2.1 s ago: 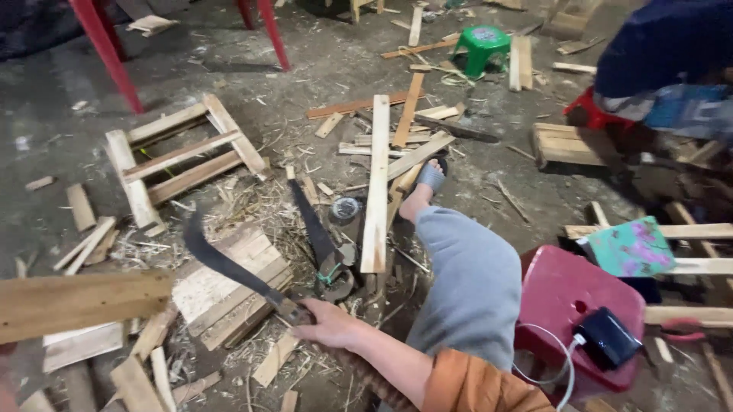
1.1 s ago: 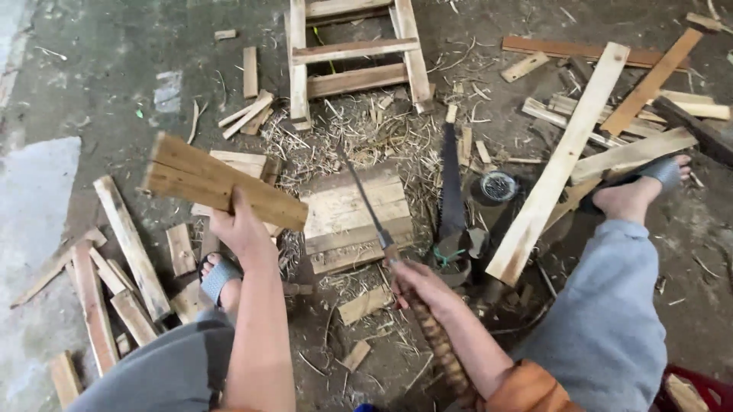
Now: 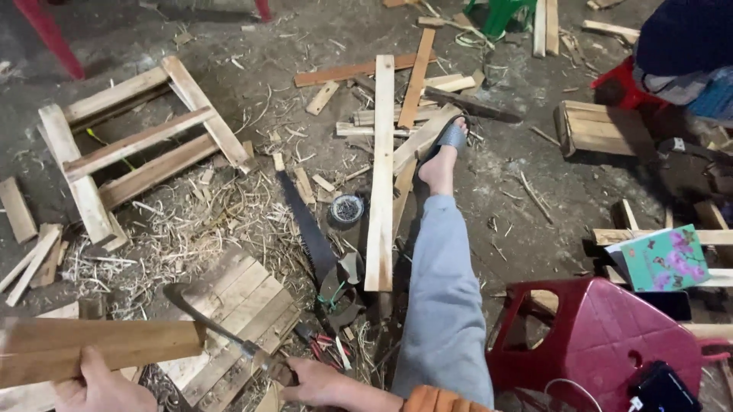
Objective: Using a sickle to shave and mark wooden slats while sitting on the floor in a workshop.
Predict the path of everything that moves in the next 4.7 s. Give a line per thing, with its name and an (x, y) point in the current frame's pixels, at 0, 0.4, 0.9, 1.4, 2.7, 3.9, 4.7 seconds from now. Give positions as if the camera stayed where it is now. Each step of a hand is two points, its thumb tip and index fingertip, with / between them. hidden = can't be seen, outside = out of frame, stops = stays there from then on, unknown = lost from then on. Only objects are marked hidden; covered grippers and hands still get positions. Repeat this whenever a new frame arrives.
sickle with long wooden handle: (252, 351) (235, 333) (262, 335) (269, 341) (269, 340) (265, 349) (228, 387)
brown wooden slat: (97, 347) (115, 338) (127, 314) (136, 344) (115, 344) (117, 350) (107, 345)
left hand: (91, 354)/(83, 345) (97, 364)/(95, 336) (98, 342)/(91, 358) (86, 380)/(87, 363) (73, 374)/(76, 360) (66, 399)/outside (56, 392)/(49, 395)
right hand: (285, 397)/(289, 381) (275, 395)/(271, 372) (293, 386)/(301, 370) (298, 386)/(304, 364) (298, 384)/(296, 355) (290, 392)/(290, 360) outside/(265, 384)

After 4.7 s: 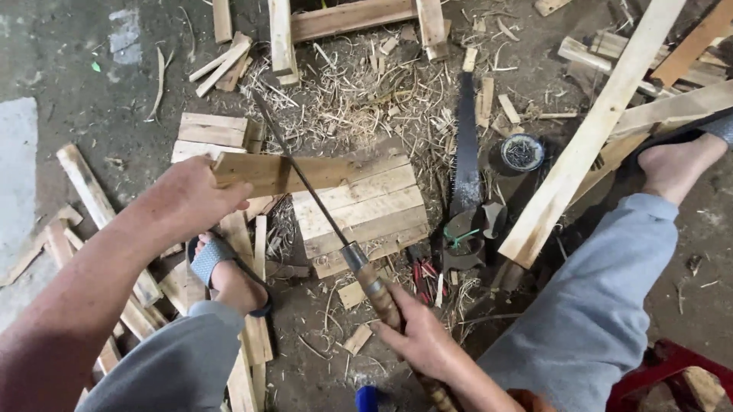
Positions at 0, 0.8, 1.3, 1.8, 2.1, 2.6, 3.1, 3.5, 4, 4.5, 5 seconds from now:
sickle with long wooden handle: (355, 257) (386, 232) (386, 232) (356, 243) (354, 250) (341, 267) (381, 242) (344, 267) (352, 259) (353, 252) (370, 236)
brown wooden slat: (284, 173) (281, 168) (278, 171) (278, 172) (278, 179) (282, 186) (275, 170) (275, 178) (269, 179) stops
left hand: (244, 193)/(238, 190) (248, 191)/(225, 194) (247, 195)/(217, 197) (233, 192)/(234, 182) (230, 193)/(228, 192) (226, 196)/(237, 191) (218, 187)/(251, 180) (218, 185)/(246, 179) (212, 188)/(239, 183) (201, 192)/(233, 178) (215, 189)/(237, 181)
right hand: (376, 324)/(383, 273) (391, 286)/(394, 265) (393, 274)/(398, 268) (371, 307)/(378, 275) (370, 313)/(373, 290) (364, 334)/(372, 284) (386, 300)/(389, 277) (364, 334)/(365, 302) (369, 325)/(371, 290) (369, 308)/(370, 293) (379, 292)/(382, 262)

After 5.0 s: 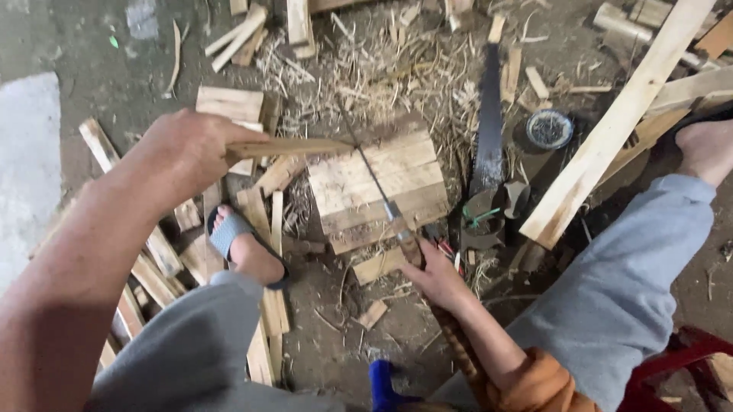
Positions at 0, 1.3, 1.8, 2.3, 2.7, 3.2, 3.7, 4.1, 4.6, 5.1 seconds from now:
sickle with long wooden handle: (394, 214) (401, 211) (402, 209) (396, 198) (399, 186) (352, 214) (362, 208) (374, 206) (378, 207) (410, 204)
brown wooden slat: (289, 147) (303, 141) (313, 143) (308, 141) (307, 144) (307, 147) (305, 149) (309, 150) (300, 147) (285, 129)
left hand: (238, 158)/(261, 151) (255, 146)/(270, 138) (248, 151)/(280, 138) (238, 146)/(277, 131) (262, 164)/(257, 160) (277, 168)/(255, 153) (270, 162)/(255, 160) (261, 167)/(248, 157) (267, 167)/(250, 160) (238, 140)/(225, 113)
right hand: (401, 271)/(405, 241) (404, 255)/(410, 256) (401, 251)/(410, 255) (395, 247)/(410, 239) (400, 230)/(407, 232) (372, 282)/(369, 251) (374, 281)/(375, 253) (381, 269)/(385, 240) (383, 274)/(388, 245) (409, 268)/(421, 236)

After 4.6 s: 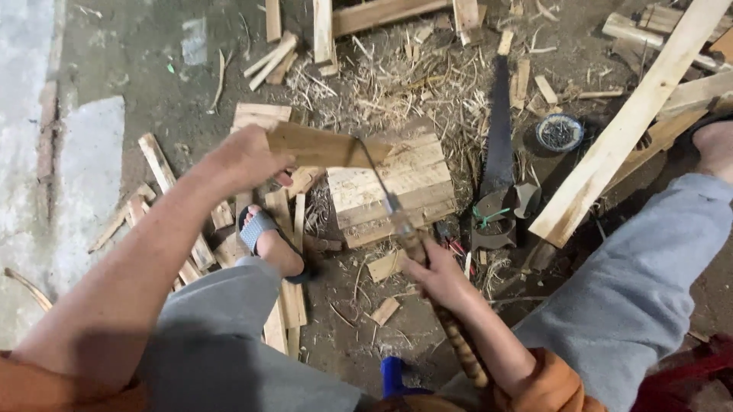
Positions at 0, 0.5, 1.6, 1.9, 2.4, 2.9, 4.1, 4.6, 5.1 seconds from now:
sickle with long wooden handle: (395, 208) (427, 208) (473, 327) (459, 310) (429, 245) (434, 224) (394, 232) (381, 236) (387, 233)
brown wooden slat: (326, 148) (315, 135) (399, 197) (418, 190) (317, 100) (311, 120) (305, 151) stops
left hand: (298, 161)/(284, 159) (276, 141)/(267, 121) (337, 95)/(313, 34) (381, 208)/(459, 196) (337, 122)/(331, 103) (307, 127)/(301, 125) (264, 155)/(272, 143) stops
right hand: (398, 270)/(405, 245) (425, 268)/(437, 240) (428, 288)/(412, 267) (437, 268)/(420, 246) (439, 296)/(444, 251) (450, 277)/(426, 258) (400, 283)/(406, 267) (393, 290)/(402, 258) (394, 290)/(400, 263)

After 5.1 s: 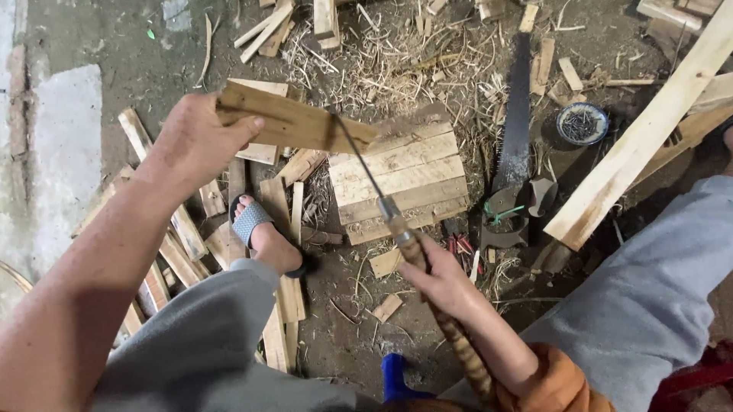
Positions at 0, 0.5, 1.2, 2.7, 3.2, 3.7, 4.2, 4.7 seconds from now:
sickle with long wooden handle: (388, 211) (388, 207) (387, 213) (413, 206) (417, 206) (409, 207) (412, 207) (419, 206)
right hand: (396, 272)/(402, 242) (399, 270)/(402, 242) (400, 268)/(402, 243) (413, 256)/(416, 240) (418, 253)/(421, 243) (412, 257)/(413, 246) (414, 252)/(418, 248) (416, 251)/(420, 242)

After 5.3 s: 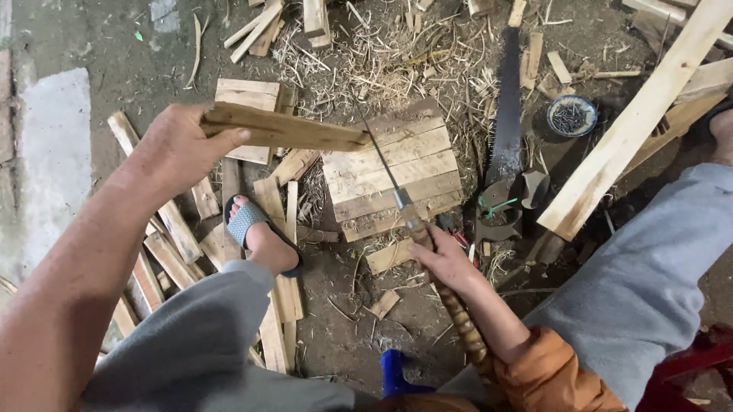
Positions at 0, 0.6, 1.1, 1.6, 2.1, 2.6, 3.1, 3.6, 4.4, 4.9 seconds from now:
sickle with long wooden handle: (403, 200) (397, 204) (398, 204) (395, 207) (386, 206) (375, 208) (375, 203) (380, 199) (408, 187) (405, 185)
brown wooden slat: (286, 129) (285, 132) (284, 130) (282, 128) (280, 125) (277, 124) (275, 122) (276, 119) (281, 110) (299, 110)
left hand: (237, 137)/(239, 127) (239, 144)/(249, 132) (237, 143)/(245, 133) (233, 137)/(234, 131) (231, 134)/(228, 135) (233, 135)/(232, 129) (229, 135)/(229, 129) (231, 136)/(228, 131) (239, 127)/(234, 126) (268, 125)/(266, 121)
right hand: (408, 246)/(409, 236) (404, 253)/(405, 231) (408, 253)/(407, 245) (407, 256)/(406, 246) (400, 261)/(401, 253) (391, 263)/(390, 251) (389, 259)/(389, 242) (394, 258)/(394, 240) (409, 239)/(412, 229) (404, 234)/(410, 227)

